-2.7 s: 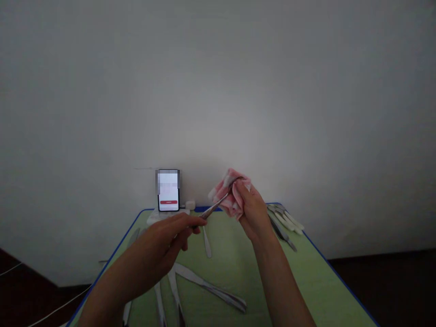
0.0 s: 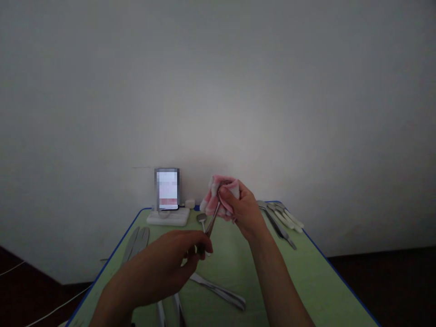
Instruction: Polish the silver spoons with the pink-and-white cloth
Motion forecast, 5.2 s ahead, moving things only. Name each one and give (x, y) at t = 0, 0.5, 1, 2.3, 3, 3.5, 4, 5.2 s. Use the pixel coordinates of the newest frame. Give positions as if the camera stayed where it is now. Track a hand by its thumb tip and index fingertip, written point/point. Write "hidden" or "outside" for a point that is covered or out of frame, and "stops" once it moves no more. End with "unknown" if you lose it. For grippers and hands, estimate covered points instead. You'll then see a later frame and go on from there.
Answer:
silver spoon: (214, 216) (200, 238) (202, 222) (202, 209) (204, 208) (202, 211) stops
pink-and-white cloth: (221, 196) (229, 254) (223, 219) (213, 198) (223, 204) (220, 204) stops
left hand: (200, 254)/(211, 255) (193, 224)/(196, 218) (193, 231)/(188, 240) (199, 228)/(198, 239) (197, 224)/(194, 240) (199, 225)/(196, 239) stops
right hand: (221, 186)/(217, 181) (221, 246)/(215, 245) (215, 209)/(212, 209) (214, 188)/(210, 181) (223, 191)/(214, 188) (219, 192)/(213, 191) stops

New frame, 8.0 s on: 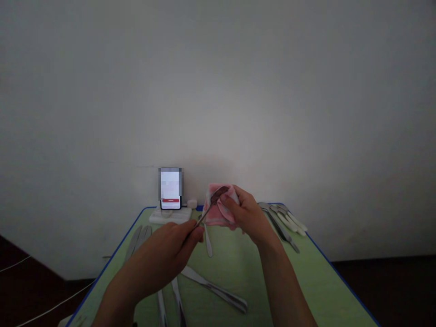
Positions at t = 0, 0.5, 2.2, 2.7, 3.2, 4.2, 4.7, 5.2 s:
silver spoon: (204, 214) (205, 214) (212, 237) (213, 238) (216, 243) stops
pink-and-white cloth: (221, 205) (221, 206) (224, 240) (223, 240) (225, 233) (223, 237) stops
left hand: (204, 228)/(200, 244) (203, 228)/(200, 243) (206, 248)/(207, 248) (208, 249)/(209, 256) (210, 249)/(212, 259) (211, 250)/(212, 254) (210, 252)/(213, 240) (210, 250)/(213, 240)
right hand: (221, 195)/(215, 193) (221, 195)/(214, 193) (224, 227)/(220, 223) (222, 229)/(219, 227) (231, 220)/(222, 217) (228, 226)/(221, 222) stops

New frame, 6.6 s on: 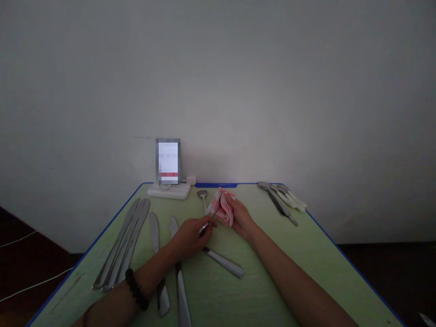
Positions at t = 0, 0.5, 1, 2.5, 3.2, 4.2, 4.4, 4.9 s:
right hand: (225, 193)/(220, 195) (225, 194)/(220, 196) (225, 194)/(220, 195) (224, 195)/(220, 196) (224, 194)/(219, 196) (223, 194)/(220, 196) (223, 195)/(220, 196) (223, 204)/(219, 193)

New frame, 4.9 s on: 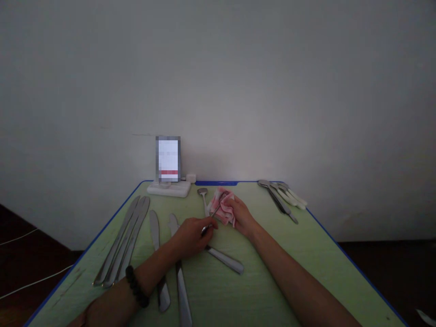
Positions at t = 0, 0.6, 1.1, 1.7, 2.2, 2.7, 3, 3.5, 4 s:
silver spoon: (215, 213) (219, 210) (222, 205) (229, 200) (228, 202) (225, 206) (223, 207) (222, 209) (220, 210)
pink-and-white cloth: (222, 206) (228, 201) (227, 203) (232, 201) (231, 201) (228, 203) stops
silver table knife: (210, 250) (210, 250) (210, 250) (210, 249) (206, 249) (194, 252) stops
left hand: (210, 229)/(216, 229) (212, 222)/(217, 214) (214, 221)/(220, 207) (225, 251)/(221, 251) (218, 270)/(216, 267) (220, 230)/(211, 238) (218, 227)/(211, 233) (216, 230)/(211, 231) (212, 228)/(207, 233)
right hand: (223, 201)/(220, 191) (229, 191)/(228, 191) (230, 192)/(228, 192) (235, 192)/(235, 188) (234, 193)/(233, 189) (229, 193)/(226, 193) (227, 193)/(224, 193) (226, 193)/(223, 194) (235, 188)/(225, 186)

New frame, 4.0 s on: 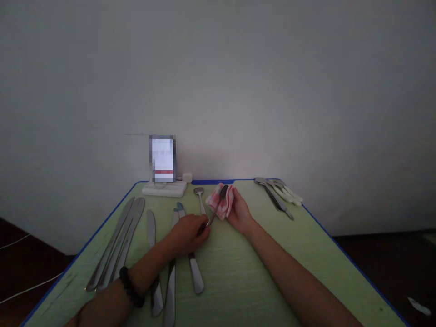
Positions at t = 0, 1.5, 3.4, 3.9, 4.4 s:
left hand: (208, 227)/(203, 232) (207, 224)/(202, 234) (206, 217)/(205, 224) (207, 218)/(208, 224) (208, 224)/(207, 226)
right hand: (231, 186)/(221, 184) (219, 200)/(220, 191) (222, 190)/(216, 192) unknown

